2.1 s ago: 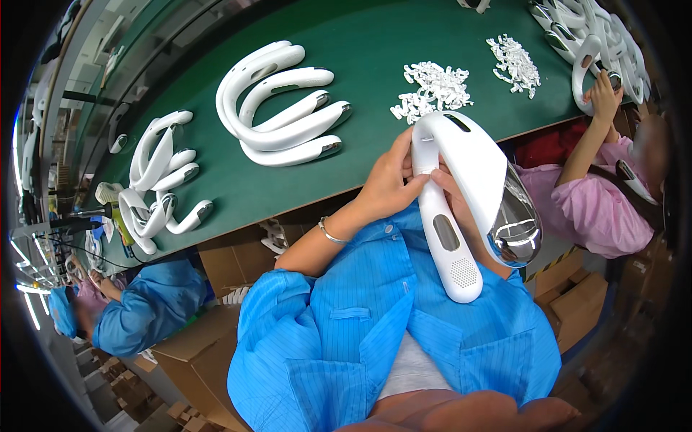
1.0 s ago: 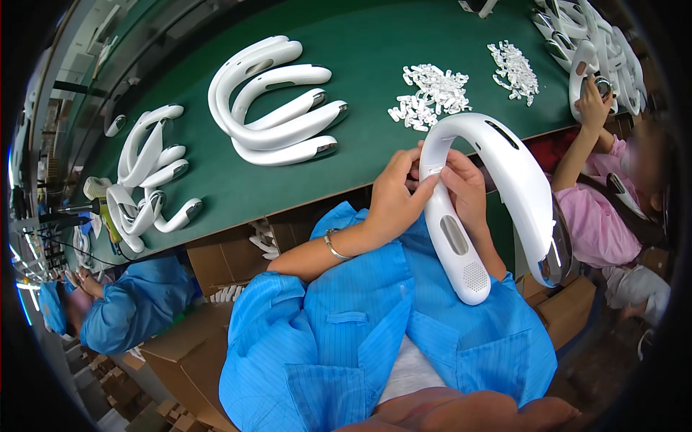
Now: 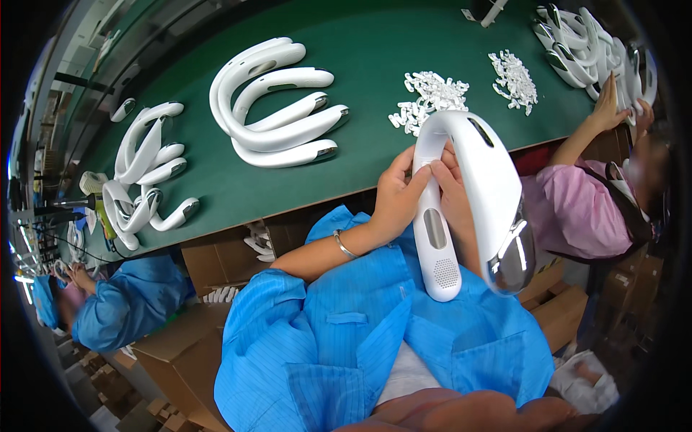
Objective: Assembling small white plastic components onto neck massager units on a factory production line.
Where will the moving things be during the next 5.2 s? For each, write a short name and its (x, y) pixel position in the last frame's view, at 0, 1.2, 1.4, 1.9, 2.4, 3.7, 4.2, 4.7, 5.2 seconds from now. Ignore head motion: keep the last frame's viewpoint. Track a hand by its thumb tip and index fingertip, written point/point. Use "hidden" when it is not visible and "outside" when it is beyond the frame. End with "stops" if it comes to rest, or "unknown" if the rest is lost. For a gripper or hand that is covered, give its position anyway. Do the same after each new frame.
white U-shaped neck massager: (449, 124) (442, 124) (441, 114) (481, 91) (585, 110) stops
white U-shaped neck massager: (119, 106) (119, 106) (119, 106) (119, 106) (119, 106) (153, 63) (169, 52) outside (552, 129)
small white plastic cover: hidden hidden hidden hidden hidden hidden hidden (446, 57) (475, 104)
left hand: (429, 169)/(427, 146) (419, 164)/(422, 145) (418, 160)/(418, 136) (475, 100)/(478, 97) (314, 66)/(307, 51) (158, 66)/(156, 71) (177, 59)/(178, 65) (270, 2)/(290, 2) (439, 99)/(441, 95)
right hand: (436, 164)/(438, 136) (442, 166)/(433, 151) (434, 166)/(423, 155) (492, 117)/(482, 99) (588, 129)/(583, 111) (453, 75)/(448, 64) (473, 77)/(472, 67) (453, 64)/(444, 46) (477, 114)/(480, 90)

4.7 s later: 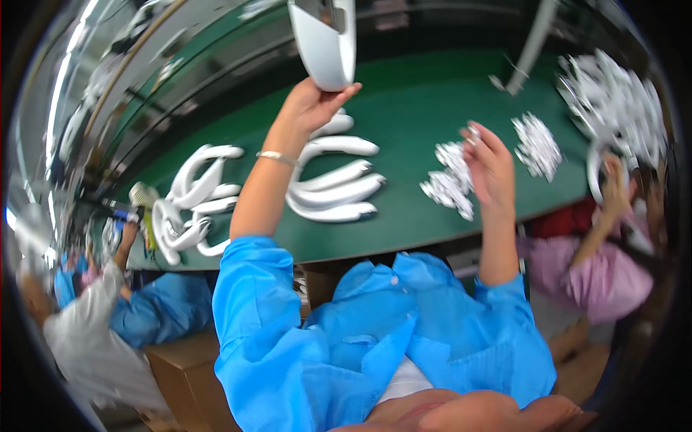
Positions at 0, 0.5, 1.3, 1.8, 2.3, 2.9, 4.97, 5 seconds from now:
white U-shaped neck massager: (328, 59) (490, 179) (473, 166) (481, 184) (486, 196) (464, 179) (486, 151) (490, 146)
small white plastic cover: (472, 134) (494, 177) (456, 201) (456, 208) hidden hidden hidden hidden
left hand: (329, 73)/(345, 75) (463, 173)/(466, 169) (460, 205)/(459, 183) (460, 212)/(457, 186) (459, 216)/(460, 195) (446, 199)/(447, 186) (487, 175)/(493, 176) (492, 169)/(499, 170)
right hand: (477, 141)/(472, 124) (495, 186)/(499, 164) (472, 205)/(471, 199) (467, 214)/(466, 207) (464, 213)/(466, 196) (448, 209)/(448, 206) (518, 165)/(512, 158) (521, 167)/(508, 160)

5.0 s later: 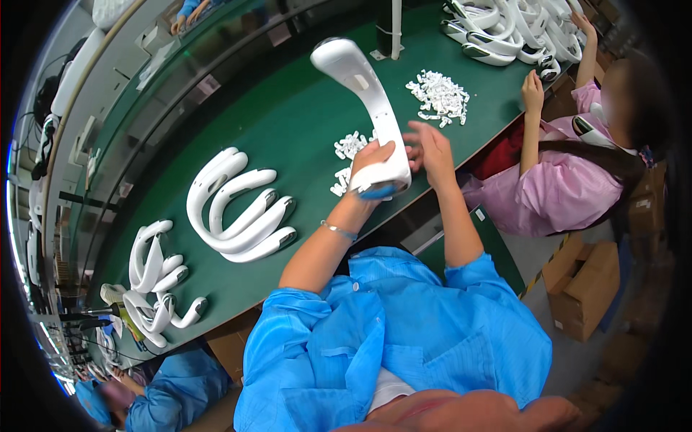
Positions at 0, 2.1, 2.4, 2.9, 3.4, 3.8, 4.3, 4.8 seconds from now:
white U-shaped neck massager: (385, 121) (515, 83) stops
left hand: (391, 143)/(400, 141) (307, 232)/(311, 226) (299, 236)/(303, 229) (298, 240)/(302, 231) (311, 231)/(313, 223) (320, 225)/(321, 219) (318, 223)/(319, 219) (293, 253)/(295, 248)
right hand: (424, 127)/(411, 125) (478, 142)/(486, 132) (475, 145)/(479, 138) (466, 158)/(467, 147) (470, 152)/(470, 143) stops

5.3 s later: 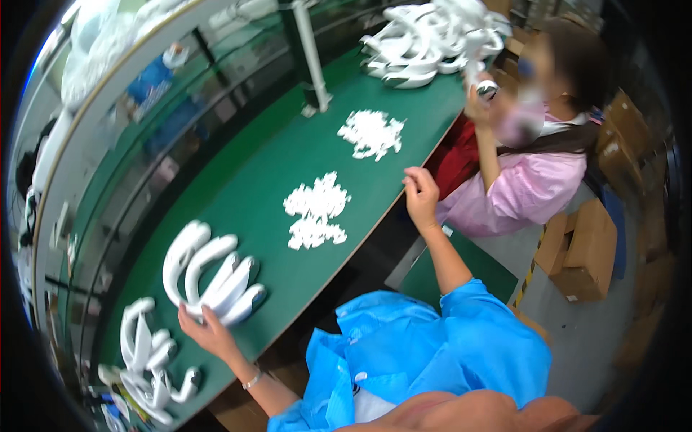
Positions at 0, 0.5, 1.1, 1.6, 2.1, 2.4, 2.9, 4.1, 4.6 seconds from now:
white U-shaped neck massager: (175, 289) (175, 289) (174, 291) (179, 290) (216, 274) (274, 274) (303, 277) (307, 244) (306, 243)
small white plastic cover: hidden hidden hidden (350, 191) (344, 187) (340, 197) (325, 276) (321, 290) hidden
left hand: (202, 307)/(181, 304) (180, 291)/(169, 293) (176, 290)/(175, 286) (185, 279)/(186, 267) (209, 271)/(219, 263) (277, 271)/(274, 263) (295, 266)/(299, 260) (320, 295)/(293, 265) (320, 294)/(295, 265)
right hand: (410, 179)/(409, 173) (362, 200)/(353, 190) (354, 190)/(349, 186) (354, 190)/(351, 186) (348, 187)/(340, 178) (345, 200)/(338, 189) (336, 273)/(332, 272) (328, 288)/(323, 286) (321, 287)/(312, 260)

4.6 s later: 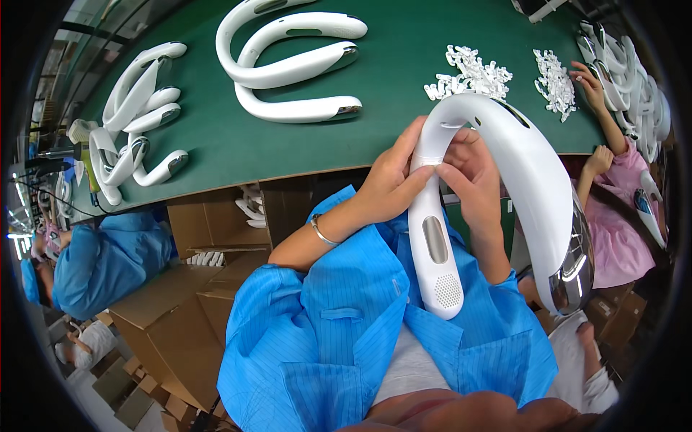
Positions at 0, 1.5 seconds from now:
left hand: (430, 171)/(426, 116) (425, 191)/(434, 144)
right hand: (440, 164)/(449, 128) (443, 178)/(435, 166)

